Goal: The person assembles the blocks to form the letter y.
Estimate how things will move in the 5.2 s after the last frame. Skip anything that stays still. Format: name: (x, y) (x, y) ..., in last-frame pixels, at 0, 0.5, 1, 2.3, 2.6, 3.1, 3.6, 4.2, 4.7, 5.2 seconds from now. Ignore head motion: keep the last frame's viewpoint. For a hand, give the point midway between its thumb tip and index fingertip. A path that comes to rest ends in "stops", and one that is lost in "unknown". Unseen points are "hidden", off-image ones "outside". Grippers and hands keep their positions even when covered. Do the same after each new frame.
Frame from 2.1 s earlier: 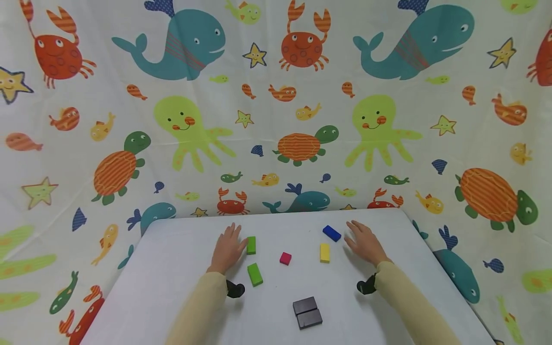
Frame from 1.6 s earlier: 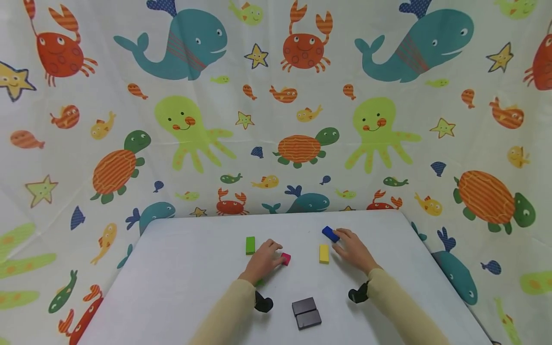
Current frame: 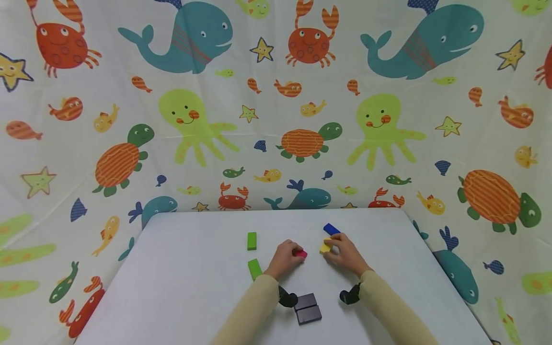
yellow block: (326, 247) (323, 245) (320, 244) (316, 244) stops
right hand: (319, 250) (318, 246) (314, 246) (309, 247) (308, 247) (308, 247) (308, 248) (325, 230) (329, 237) (328, 237)

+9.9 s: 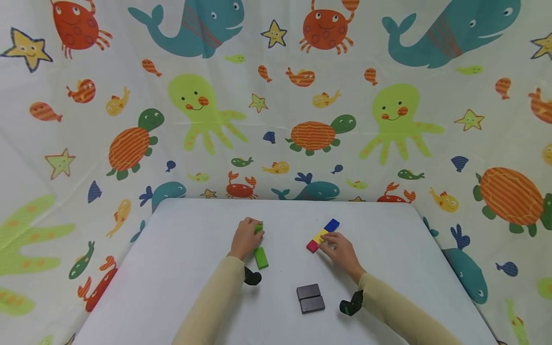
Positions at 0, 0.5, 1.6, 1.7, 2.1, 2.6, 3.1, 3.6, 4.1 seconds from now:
green block: (259, 229) (258, 230) (262, 234) (263, 234) (268, 234) (282, 231) (291, 232) (297, 233) (301, 234)
left hand: (258, 229) (255, 235) (261, 236) (261, 236) (267, 236) (278, 233) (289, 236) (293, 237) (298, 238)

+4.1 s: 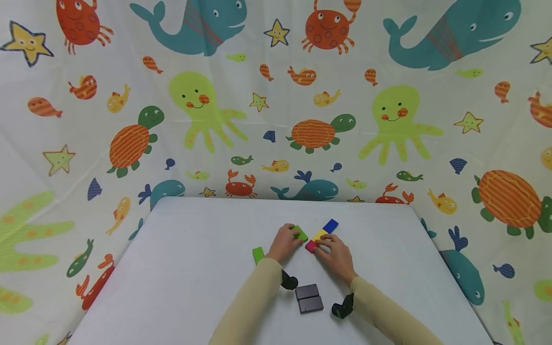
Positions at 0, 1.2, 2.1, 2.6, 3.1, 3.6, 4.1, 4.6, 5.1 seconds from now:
green block: (258, 255) (258, 255) (258, 255) (258, 255) (257, 257) (263, 252) (265, 248) (262, 245) (269, 239)
left hand: (298, 238) (299, 239) (296, 237) (263, 252) (260, 261) (263, 257) (265, 252) (262, 249) (267, 242)

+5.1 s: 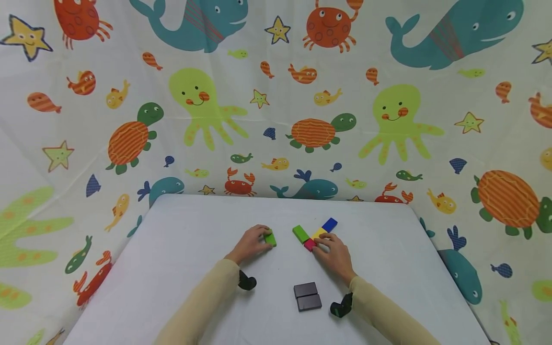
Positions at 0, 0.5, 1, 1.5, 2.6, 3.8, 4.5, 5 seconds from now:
green block: (269, 238) (273, 232) (278, 218) (281, 226) (289, 219) (295, 222) stops
left hand: (267, 240) (270, 234) (273, 221) (277, 230) (283, 224) (289, 225) stops

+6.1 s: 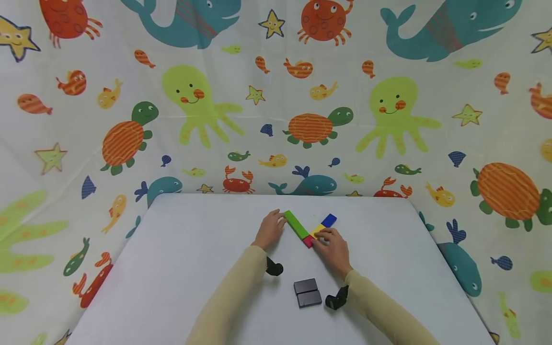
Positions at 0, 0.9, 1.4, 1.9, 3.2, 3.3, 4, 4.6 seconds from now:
dark gray block: (305, 286) (305, 286) (307, 287) (305, 291) (297, 253) (300, 254) stops
left hand: (281, 219) (296, 250) (306, 289) (302, 295) (291, 258) (292, 259) stops

